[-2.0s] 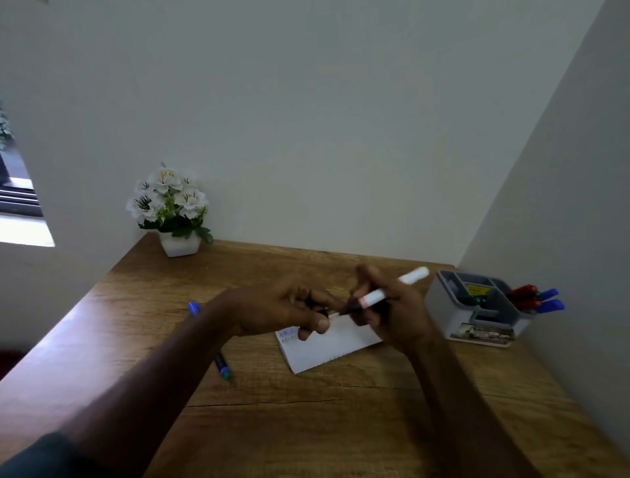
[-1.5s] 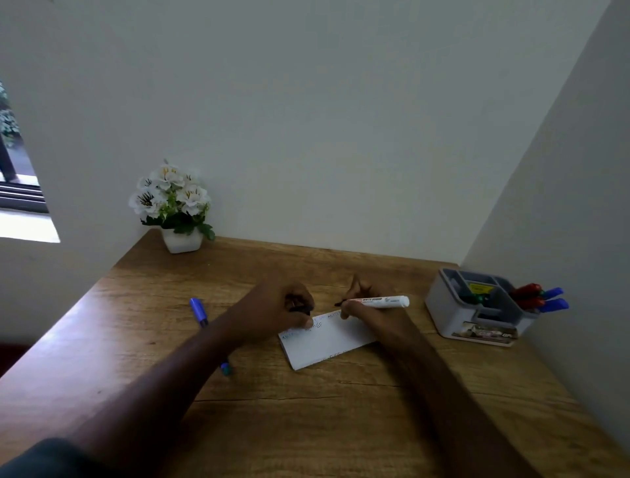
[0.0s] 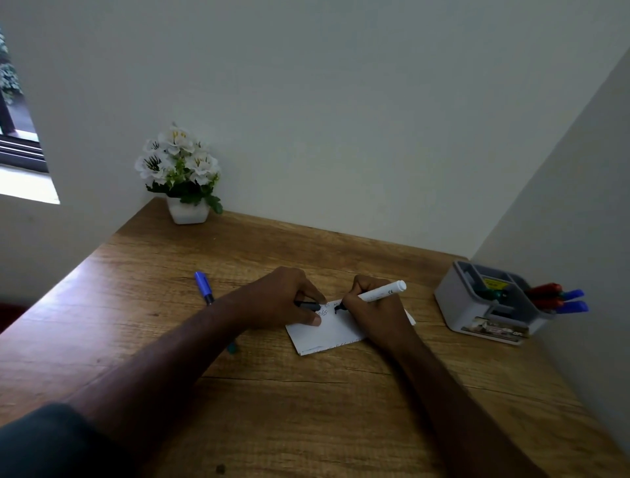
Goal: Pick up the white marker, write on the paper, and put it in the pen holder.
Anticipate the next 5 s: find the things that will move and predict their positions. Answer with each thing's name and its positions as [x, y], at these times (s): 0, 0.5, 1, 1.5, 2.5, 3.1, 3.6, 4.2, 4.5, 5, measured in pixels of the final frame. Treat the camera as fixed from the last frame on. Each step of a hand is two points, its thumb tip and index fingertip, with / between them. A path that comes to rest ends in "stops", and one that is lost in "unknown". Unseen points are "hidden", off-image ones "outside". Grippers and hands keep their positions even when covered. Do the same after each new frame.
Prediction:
white marker: [372, 295] [374, 296] [380, 294] [378, 294] [383, 293] [392, 288] stops
right hand: [344, 297]/[354, 307] [343, 298]/[354, 309] [348, 296]/[358, 305] [348, 295]/[359, 306] [351, 292]/[364, 305] [360, 287]/[367, 298] [357, 292]/[368, 304] stops

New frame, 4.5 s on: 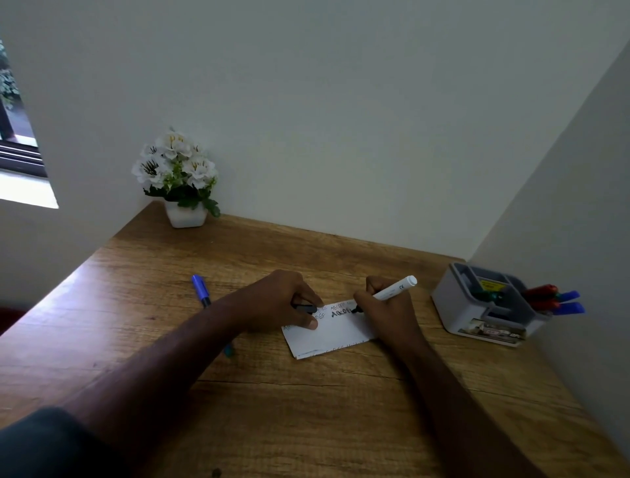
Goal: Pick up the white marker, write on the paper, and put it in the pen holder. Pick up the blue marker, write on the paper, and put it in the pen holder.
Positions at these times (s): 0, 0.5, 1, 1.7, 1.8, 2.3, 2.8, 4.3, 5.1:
white marker: [386, 294] [385, 293] [391, 290] [379, 291] [375, 291] [375, 284] [381, 273] hidden hidden
black marker cap: [306, 309] [306, 308] [302, 305] [323, 286] [326, 288] [328, 280] [334, 275] hidden [488, 285]
blue marker with dark barrel: [207, 304] [207, 304] [207, 304] [207, 304] [207, 304] [207, 304] [207, 304] [207, 304] [203, 286]
left hand: [323, 317]/[330, 294] [322, 317]/[330, 295] [305, 316]/[314, 298] [325, 292]/[334, 288] [326, 293]/[336, 290] [327, 283]/[333, 284] [332, 282]/[336, 276] [412, 277]/[404, 282] [176, 260]/[163, 278]
right hand: [357, 295]/[368, 306] [356, 293]/[368, 306] [362, 284]/[362, 294] [351, 289]/[357, 299] [347, 289]/[351, 297] [349, 282]/[356, 287] [336, 281]/[340, 277] [471, 248]/[469, 256] [209, 285]/[209, 279]

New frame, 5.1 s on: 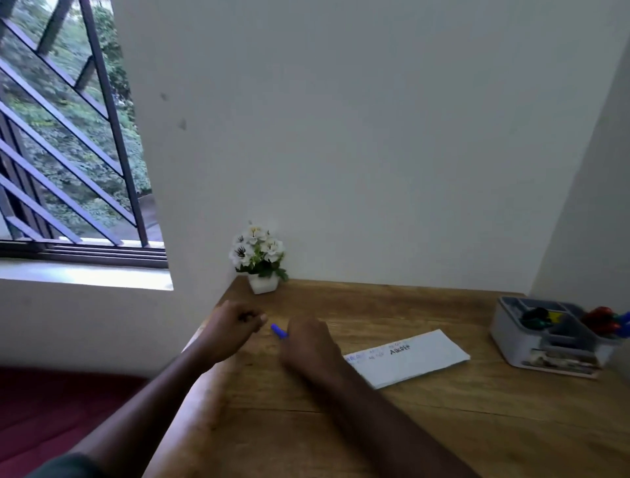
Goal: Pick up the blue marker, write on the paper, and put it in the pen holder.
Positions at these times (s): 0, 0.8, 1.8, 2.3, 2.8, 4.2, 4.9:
blue marker with dark barrel: [285, 336] [401, 326] [449, 323] [446, 329] stops
blue marker cap: [279, 331] [391, 325] [385, 352] stops
left hand: [264, 317]/[257, 332] [387, 315]/[386, 325] [395, 355]/[393, 338] stops
right hand: [289, 335]/[288, 331] [395, 326]/[392, 319] [425, 308]/[412, 318] [416, 339]/[419, 344] stops

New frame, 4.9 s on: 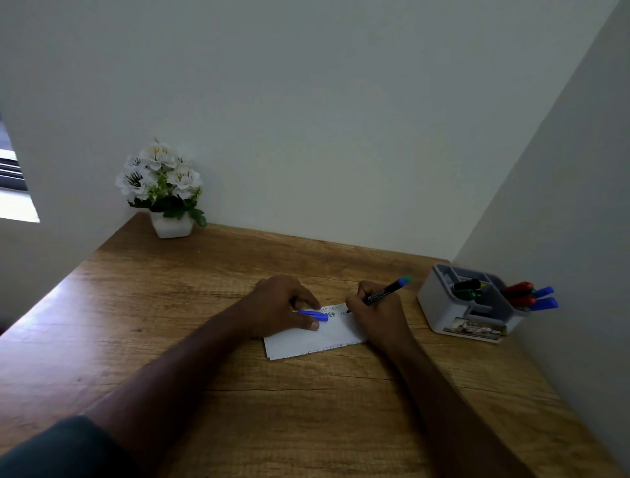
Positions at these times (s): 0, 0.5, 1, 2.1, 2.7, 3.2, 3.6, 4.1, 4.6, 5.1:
blue marker with dark barrel: [379, 295] [383, 294] [384, 292] [388, 295] [389, 295] [388, 294] [391, 296] [395, 293] [386, 294] [385, 293]
blue marker cap: [314, 315] [314, 315] [314, 315] [312, 313] [312, 312] [312, 312] [313, 311] [315, 280] [318, 284] [320, 286]
left hand: [321, 320]/[322, 300] [321, 320]/[322, 300] [321, 320]/[322, 299] [318, 320]/[325, 298] [319, 321]/[326, 299] [318, 320]/[327, 299] [316, 316]/[322, 298] [316, 285]/[319, 278] [320, 289]/[324, 282] [323, 291]/[325, 284]
right hand: [349, 298]/[355, 309] [352, 298]/[357, 308] [352, 298]/[358, 309] [355, 298]/[361, 308] [356, 297]/[363, 308] [357, 297]/[363, 309] [361, 287]/[364, 292] [374, 286]/[372, 292] [361, 286]/[360, 288] [364, 288]/[360, 291]

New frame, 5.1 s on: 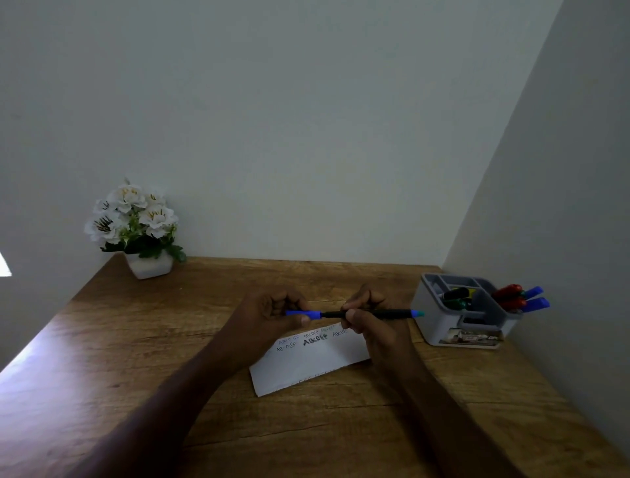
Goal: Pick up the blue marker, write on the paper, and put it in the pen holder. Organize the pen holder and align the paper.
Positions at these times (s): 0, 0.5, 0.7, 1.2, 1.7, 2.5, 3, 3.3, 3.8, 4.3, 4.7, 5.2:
blue marker with dark barrel: [372, 314] [361, 311] [360, 308] [389, 236] [457, 284] [444, 286] [446, 286] [444, 285] [447, 288] [437, 260] [420, 246] [417, 245]
blue marker cap: [305, 314] [317, 316] [315, 313] [405, 269] hidden hidden hidden hidden [454, 280] [442, 253] [427, 240] [424, 238]
gray pen holder: [465, 311] [465, 311] [465, 311] [465, 311] [465, 311] [465, 311] [465, 311] [465, 311] [465, 311] [453, 290] [434, 268] [430, 266]
left hand: [309, 319]/[310, 312] [317, 320]/[316, 314] [317, 319]/[317, 312] [350, 305]/[349, 316] [424, 304]/[414, 307] [400, 307]/[392, 310] [405, 309]/[398, 311] [425, 314]/[417, 318] [425, 325]/[431, 308] [422, 298]/[433, 276] [413, 284]/[418, 261] [409, 303]/[406, 283]
right hand: [349, 313]/[346, 316] [328, 309]/[335, 317] [322, 310]/[327, 312] [391, 264]/[398, 237] [472, 278]/[473, 275] [450, 275]/[448, 269] [452, 278]/[457, 274] [446, 279]/[456, 279] [562, 328]/[553, 312] [502, 302]/[490, 288] [478, 276]/[468, 268] [446, 295]/[442, 290]

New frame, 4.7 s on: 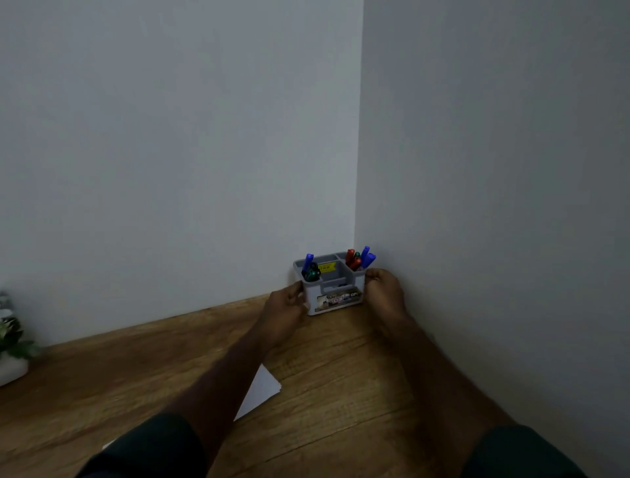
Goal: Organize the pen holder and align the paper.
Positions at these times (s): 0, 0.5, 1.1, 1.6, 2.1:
folded white paper: [251, 392] [251, 392] [169, 456] [177, 421] [181, 398]
left hand: [305, 308]/[308, 282] [296, 331]/[295, 309] outside/[122, 454] [140, 454]/[145, 402] [134, 460]/[137, 412]
right hand: [368, 281]/[359, 275] [336, 311]/[331, 306] [238, 414]/[232, 416] [243, 406]/[236, 397] [237, 417]/[240, 385]

